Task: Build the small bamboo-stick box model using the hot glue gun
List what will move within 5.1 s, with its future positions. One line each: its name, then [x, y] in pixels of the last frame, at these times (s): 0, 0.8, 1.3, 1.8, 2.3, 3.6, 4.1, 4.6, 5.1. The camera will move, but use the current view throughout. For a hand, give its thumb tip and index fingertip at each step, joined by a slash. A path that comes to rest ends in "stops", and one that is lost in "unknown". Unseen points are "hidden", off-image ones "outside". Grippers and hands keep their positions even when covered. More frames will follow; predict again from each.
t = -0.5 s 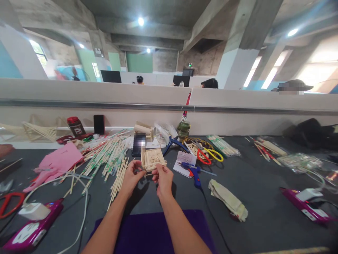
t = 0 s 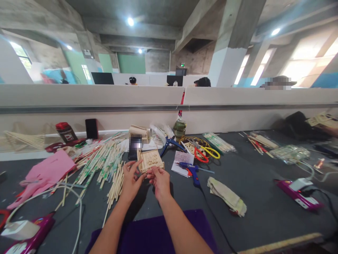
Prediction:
left hand: [144, 173]/[142, 161] [144, 173]/[143, 162] [143, 173]/[144, 162] [142, 172]/[144, 162] [142, 171]/[144, 166] [141, 172]/[146, 167] [142, 171]/[144, 171] stops
right hand: [153, 166]/[152, 169] [153, 166]/[152, 168] [153, 166]/[152, 169] [154, 166]/[153, 169] [154, 166]/[153, 169] [163, 164]/[162, 163] stops

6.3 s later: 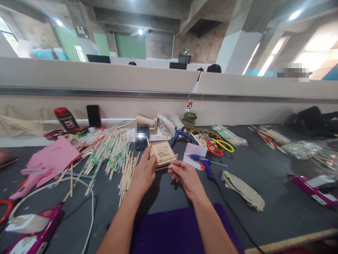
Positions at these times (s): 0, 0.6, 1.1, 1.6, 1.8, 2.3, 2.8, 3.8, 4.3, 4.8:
right hand: [172, 166]/[172, 163] [163, 164]/[163, 164] [162, 163]/[161, 163] [162, 164]/[160, 164] [161, 165]/[161, 166] [160, 166]/[162, 166] [159, 165]/[161, 166] [161, 165]/[160, 167] [162, 164]/[160, 166] [165, 164]/[161, 165]

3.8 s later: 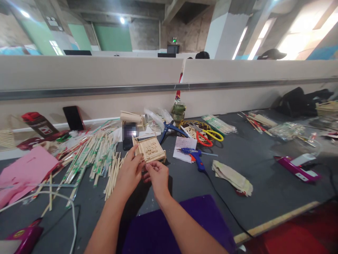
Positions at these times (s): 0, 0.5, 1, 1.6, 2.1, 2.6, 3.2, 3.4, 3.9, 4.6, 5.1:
right hand: [147, 164]/[147, 166] [148, 163]/[147, 166] [150, 163]/[148, 164] [150, 164]/[149, 164] [151, 164]/[149, 164] [150, 164]/[148, 165] [151, 164]/[151, 164] [148, 166]/[150, 167] [164, 153]/[164, 148] [163, 153]/[163, 152] [164, 154]/[163, 153]

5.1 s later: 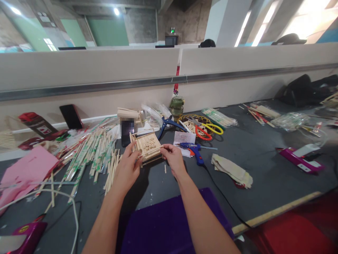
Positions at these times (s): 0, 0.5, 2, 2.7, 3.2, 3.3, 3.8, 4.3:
right hand: [161, 149]/[160, 148] [161, 149]/[160, 148] [145, 161]/[146, 164] [145, 159]/[135, 143] [147, 157]/[139, 141] [148, 156]/[140, 141] [154, 155]/[147, 139] [159, 152]/[152, 137]

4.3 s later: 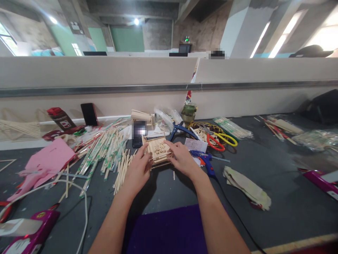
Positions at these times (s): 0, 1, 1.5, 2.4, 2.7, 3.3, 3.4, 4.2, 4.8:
left hand: [149, 162]/[154, 162] [150, 162]/[154, 162] [150, 161]/[154, 162] [150, 162]/[154, 161] [151, 161]/[152, 151] [165, 153]/[167, 149] stops

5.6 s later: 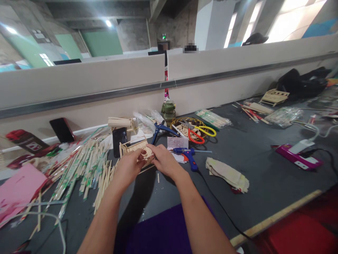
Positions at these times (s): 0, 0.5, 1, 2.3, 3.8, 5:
left hand: [144, 160]/[146, 155] [145, 160]/[145, 158] [133, 169]/[139, 154] [130, 169]/[138, 157] [130, 169]/[137, 166] [150, 157]/[151, 159]

